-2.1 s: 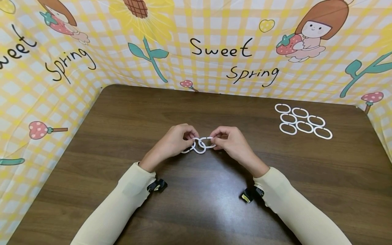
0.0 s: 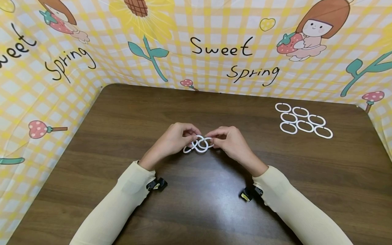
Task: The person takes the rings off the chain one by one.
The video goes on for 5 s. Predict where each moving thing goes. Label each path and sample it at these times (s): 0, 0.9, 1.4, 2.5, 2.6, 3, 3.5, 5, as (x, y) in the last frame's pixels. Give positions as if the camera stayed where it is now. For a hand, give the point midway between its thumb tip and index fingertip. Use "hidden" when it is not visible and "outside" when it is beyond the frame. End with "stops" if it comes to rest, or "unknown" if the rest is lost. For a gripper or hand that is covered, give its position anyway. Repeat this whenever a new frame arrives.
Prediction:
white plastic C-ring: (206, 143) (206, 143) (207, 143) (209, 143) (209, 143) (212, 142) (220, 139) (291, 130)
right hand: (202, 138) (201, 139) (201, 139) (203, 138) (204, 138) (206, 137) (216, 134) (289, 128)

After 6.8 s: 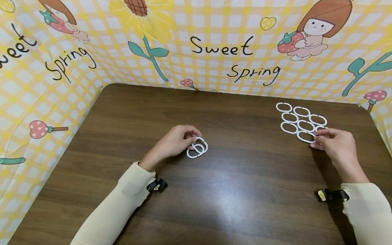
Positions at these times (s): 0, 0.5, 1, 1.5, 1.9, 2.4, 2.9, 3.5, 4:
right hand: (304, 135) (303, 134) (304, 135) (304, 135) (303, 134) (300, 132) (280, 129) (244, 136) (219, 142)

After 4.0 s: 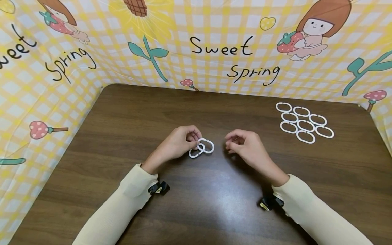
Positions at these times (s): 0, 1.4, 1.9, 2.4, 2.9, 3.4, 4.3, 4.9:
right hand: (219, 142) (205, 145) stops

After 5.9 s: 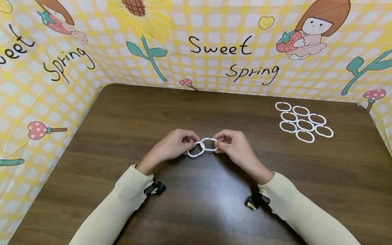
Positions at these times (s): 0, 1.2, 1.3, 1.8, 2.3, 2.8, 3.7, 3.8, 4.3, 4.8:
white plastic C-ring: (209, 144) (208, 147) (208, 147) (208, 149) (208, 150) (208, 150) (209, 150) (209, 150) (211, 151) (222, 144)
right hand: (207, 142) (205, 143) (204, 143) (203, 144) (203, 145) (202, 145) (203, 146) (203, 146) (204, 146) (218, 140)

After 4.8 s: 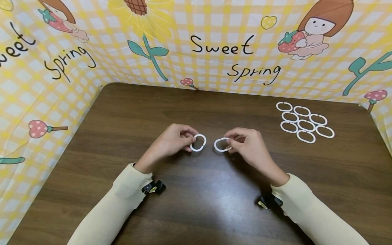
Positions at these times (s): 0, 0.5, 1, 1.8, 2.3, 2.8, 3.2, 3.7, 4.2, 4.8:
white plastic C-ring: (223, 144) (253, 137) (289, 135) (324, 139) (328, 142) stops
right hand: (219, 139) (251, 133) (287, 130) (324, 134) (327, 137) (326, 139) stops

